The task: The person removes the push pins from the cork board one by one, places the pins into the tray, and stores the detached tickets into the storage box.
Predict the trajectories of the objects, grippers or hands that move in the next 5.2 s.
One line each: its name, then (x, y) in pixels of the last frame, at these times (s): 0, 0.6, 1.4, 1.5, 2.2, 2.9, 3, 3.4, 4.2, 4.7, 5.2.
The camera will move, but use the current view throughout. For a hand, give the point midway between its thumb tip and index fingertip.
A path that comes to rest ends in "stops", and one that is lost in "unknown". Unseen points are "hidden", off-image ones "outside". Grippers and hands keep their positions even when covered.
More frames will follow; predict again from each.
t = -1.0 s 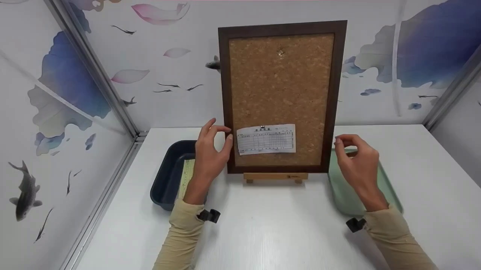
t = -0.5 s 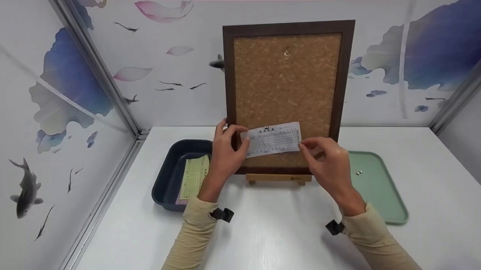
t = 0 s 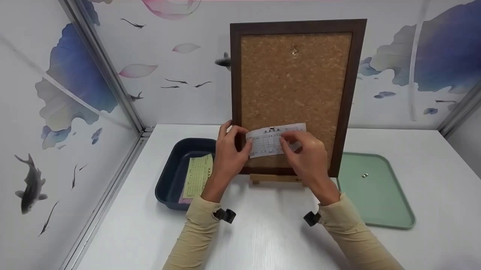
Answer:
right hand: (285, 140) (277, 133) (276, 130) (276, 130) (277, 131) (276, 130) (276, 130) (276, 131) (276, 132) (278, 133) (284, 135)

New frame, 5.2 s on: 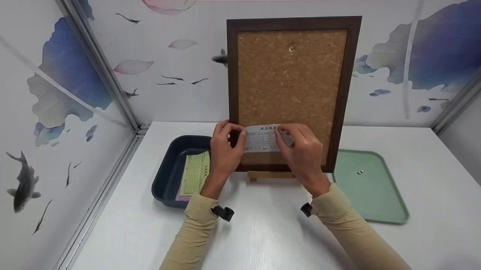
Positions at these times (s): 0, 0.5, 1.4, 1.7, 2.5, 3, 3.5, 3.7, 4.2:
white paper ticket: (272, 138) (269, 137) (252, 138) (241, 143) (212, 143) (205, 155) (197, 155) (191, 157) (186, 173)
small metal push pin: (277, 128) (293, 133) (332, 146) (346, 149) (364, 151) (365, 154) (365, 158) (366, 160) (368, 170)
left hand: (248, 132) (246, 132) (228, 133) (219, 138) (193, 137) (187, 137) (182, 137) (178, 136) (188, 146)
right hand: (281, 132) (297, 138) (336, 149) (350, 150) (368, 152) (369, 156) (368, 161) (370, 163) (372, 171)

